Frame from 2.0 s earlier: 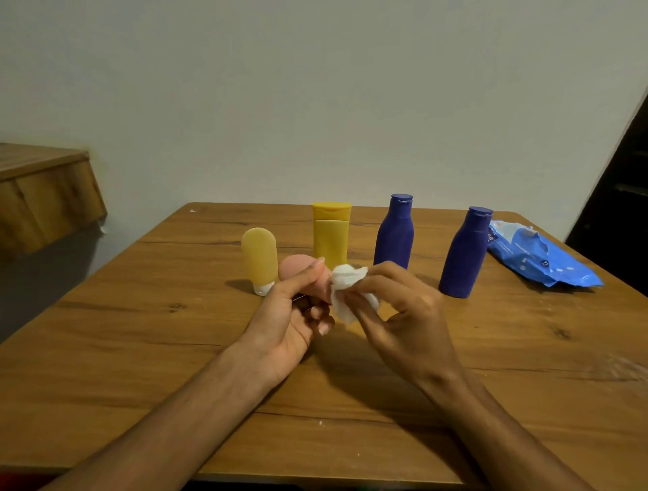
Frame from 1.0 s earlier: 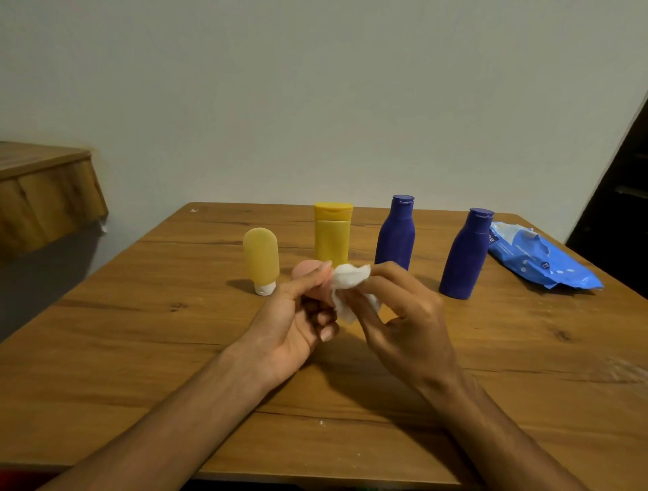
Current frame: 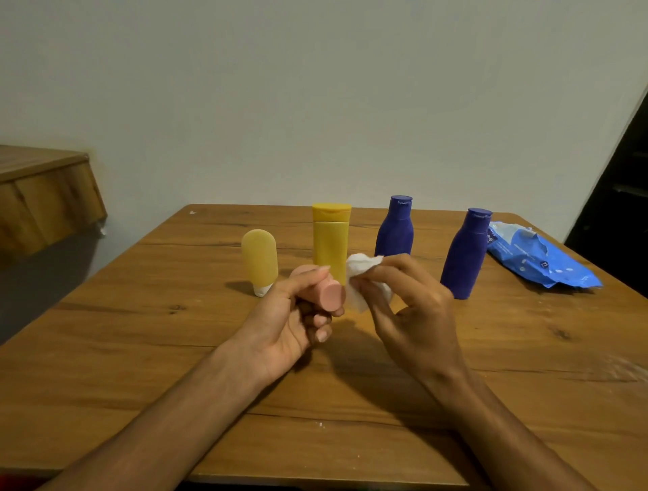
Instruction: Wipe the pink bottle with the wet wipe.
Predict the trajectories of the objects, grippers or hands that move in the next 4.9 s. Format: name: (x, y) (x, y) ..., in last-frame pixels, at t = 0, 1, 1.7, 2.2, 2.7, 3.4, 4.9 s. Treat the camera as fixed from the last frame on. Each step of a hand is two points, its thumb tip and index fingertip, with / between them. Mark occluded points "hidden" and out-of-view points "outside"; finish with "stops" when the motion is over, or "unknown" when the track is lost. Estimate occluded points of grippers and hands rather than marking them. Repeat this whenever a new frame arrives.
pink squeeze bottle: (319, 286) (318, 262) (320, 267) (322, 271) (325, 270) (326, 273) (336, 270)
white wet wipe: (363, 278) (358, 290) (340, 302) (365, 289) (351, 293) (357, 287) (360, 284)
left hand: (333, 272)/(337, 279) (334, 270)/(333, 258) (331, 277)/(333, 273) (331, 273)/(333, 265) (336, 275)/(347, 265) (317, 269)/(345, 268) (354, 285)/(363, 277)
right hand: (360, 284)/(361, 270) (349, 291)/(347, 275) (335, 324)/(328, 308) (351, 283)/(350, 275) (339, 299)/(335, 284) (347, 289)/(342, 274) (353, 284)/(344, 269)

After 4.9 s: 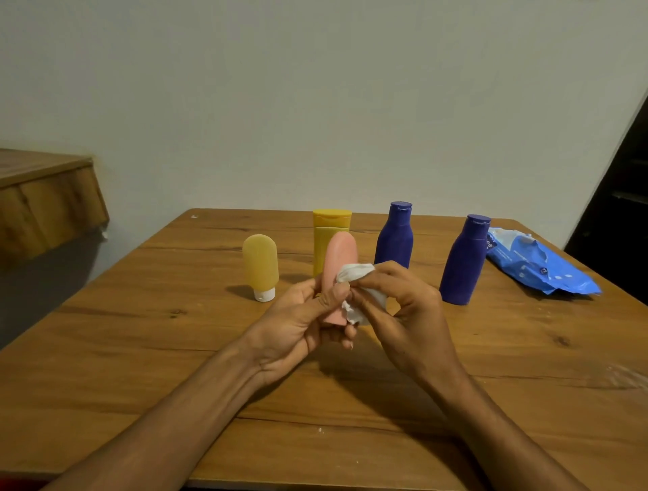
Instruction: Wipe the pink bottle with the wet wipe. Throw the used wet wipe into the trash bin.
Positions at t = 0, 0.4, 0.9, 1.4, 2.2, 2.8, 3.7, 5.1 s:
pink squeeze bottle: (336, 275) (349, 308) (345, 287) (324, 265) (293, 256) (196, 261) (207, 269) (205, 270)
white wet wipe: (359, 290) (379, 274) (376, 278) (349, 293) (327, 266) (237, 286) (233, 303) (492, 303)
left hand: (354, 290)/(363, 283) (371, 324)/(374, 308) (365, 311)/(368, 280) (333, 272)/(344, 263) (301, 273)/(302, 245) (203, 275)/(196, 246) (211, 287)/(201, 250) (465, 292)/(465, 279)
right hand: (353, 290)/(344, 274) (368, 281)/(367, 263) (368, 273)/(368, 256) (340, 301)/(337, 288) (313, 264)/(311, 248) (221, 274)/(221, 271) (212, 295)/(216, 288) (482, 293)/(481, 291)

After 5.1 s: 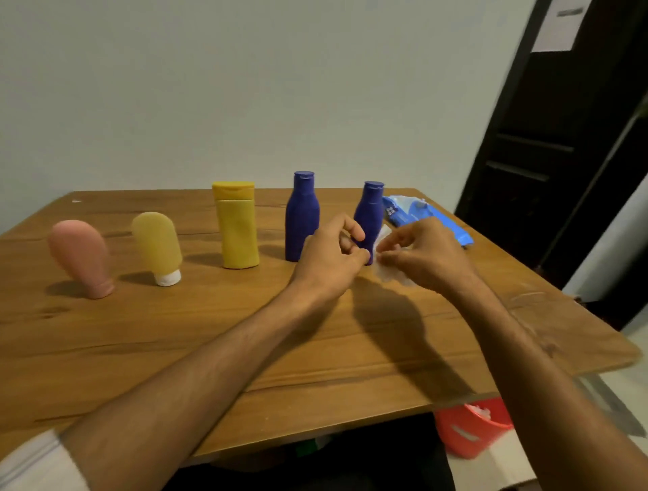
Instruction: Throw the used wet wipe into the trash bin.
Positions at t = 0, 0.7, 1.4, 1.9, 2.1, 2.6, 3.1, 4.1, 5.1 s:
white wet wipe: (388, 259) (450, 293) (434, 297) (434, 297) (434, 297) (434, 297) (434, 297) (434, 297) hidden
dark blue bottle: (369, 221) (369, 221) (364, 220) (356, 173) (357, 172) (354, 177) (348, 176) stops
dark blue bottle: (302, 218) (302, 218) (302, 218) (302, 218) (302, 218) (302, 218) (302, 218) (302, 217) (304, 176)
left hand: (363, 251)/(361, 239) (370, 252)/(358, 228) (358, 237)/(350, 205) (354, 195)/(345, 172) (353, 191)/(346, 171) (353, 193)/(342, 175) (367, 189)/(351, 168) (298, 209)/(292, 195) (298, 164)/(297, 159)
right hand: (377, 250)/(377, 249) (432, 269)/(441, 265) (362, 232)/(366, 219) (356, 185)/(365, 174) (355, 184)/(364, 174) (351, 188)/(360, 179) (371, 177)/(380, 166) (304, 197)/(305, 187) (307, 164)/(308, 155)

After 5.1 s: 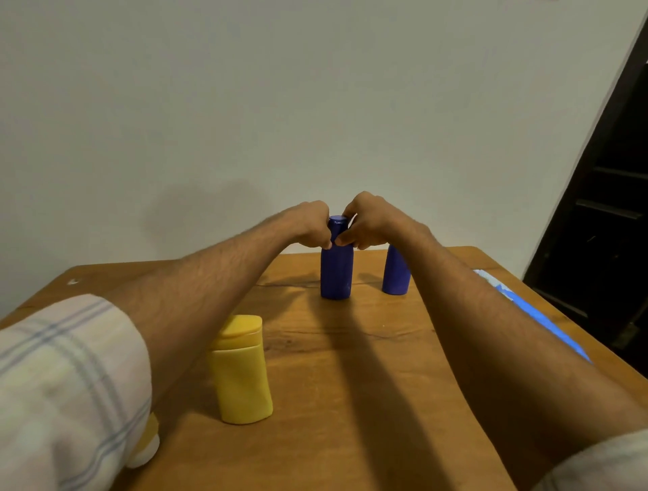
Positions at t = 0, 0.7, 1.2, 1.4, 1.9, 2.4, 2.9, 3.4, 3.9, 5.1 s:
yellow flat shampoo bottle: (241, 368) (241, 368) (234, 378) (235, 378) (225, 274) (230, 271) (213, 278) stops
pale yellow squeeze bottle with white cap: (146, 437) (146, 437) (146, 437) (146, 437) (146, 437) (146, 437) (146, 437) (146, 437) (119, 418) (134, 296)
left hand: (329, 243)/(328, 234) (272, 226)/(280, 222) (203, 341)/(228, 306) (225, 342)/(231, 316) (217, 240)/(224, 222) (224, 242)/(231, 226) (207, 237)/(213, 210) (99, 294)/(124, 286) (97, 404)/(112, 374) (115, 279)/(121, 273)
right hand: (340, 242)/(342, 228) (335, 220)/(337, 189) (247, 346)/(231, 319) (243, 346)/(239, 325) (233, 245)/(233, 234) (242, 246)/(242, 238) (236, 231)/(235, 205) (147, 280)/(144, 268) (115, 403)/(107, 378) (143, 276)/(138, 262)

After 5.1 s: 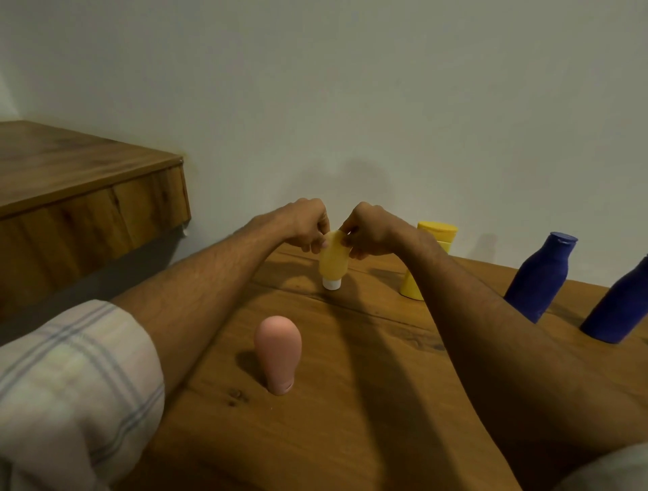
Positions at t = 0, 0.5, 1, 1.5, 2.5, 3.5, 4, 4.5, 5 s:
pink squeeze bottle: (278, 352) (278, 352) (278, 352) (278, 353) (270, 260) (272, 271) (272, 271) hidden hidden
left hand: (325, 242)/(326, 238) (319, 243)/(320, 234) (244, 284)/(261, 290) (273, 338)/(276, 327) (268, 246)/(270, 236) (303, 234)/(299, 210) (530, 357)/(531, 324) outside outside
right hand: (347, 245)/(341, 232) (345, 240)/(340, 222) (315, 282)/(301, 275) (291, 328)/(284, 318) (279, 240)/(274, 230) (311, 242)/(308, 223) (530, 352)/(522, 343) outside outside

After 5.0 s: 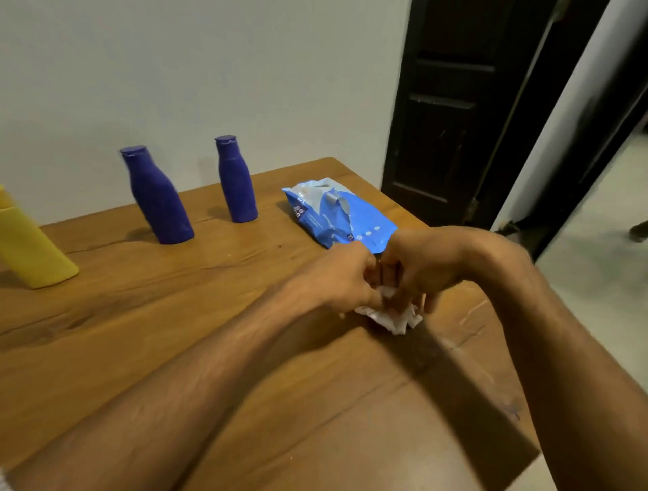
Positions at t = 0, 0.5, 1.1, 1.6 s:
white wet wipe: (392, 312) (427, 178) (494, 231) (469, 290)
left hand: (384, 298)/(374, 291) (427, 182)/(425, 172) (494, 225)/(484, 221) (485, 254)/(489, 248)
right hand: (399, 311)/(388, 297) (419, 183)/(422, 177) (495, 228)/(500, 223) (499, 279)/(497, 269)

